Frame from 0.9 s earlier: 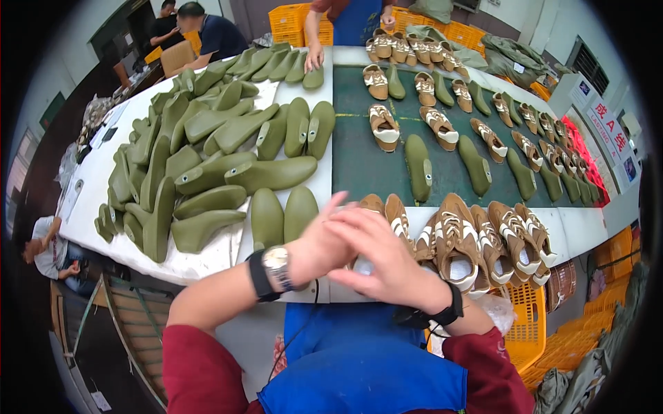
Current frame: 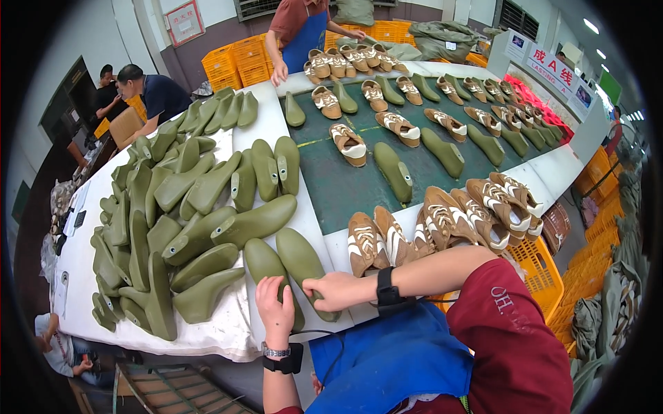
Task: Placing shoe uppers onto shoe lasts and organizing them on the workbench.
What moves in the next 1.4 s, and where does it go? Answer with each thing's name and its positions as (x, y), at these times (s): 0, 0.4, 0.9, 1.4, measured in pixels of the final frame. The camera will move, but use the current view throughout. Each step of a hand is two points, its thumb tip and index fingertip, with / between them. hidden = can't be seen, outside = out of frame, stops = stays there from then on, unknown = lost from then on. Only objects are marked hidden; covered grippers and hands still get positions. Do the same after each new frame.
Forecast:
green plastic shoe last: (306, 269) (323, 216) (321, 184) (328, 182)
left hand: (287, 290)/(282, 280) (288, 292)/(282, 282) (290, 294)/(284, 284) (278, 291)/(264, 278)
right hand: (317, 306)/(313, 295) (335, 200)/(334, 197) (322, 206)/(319, 199) (375, 214)/(353, 199)

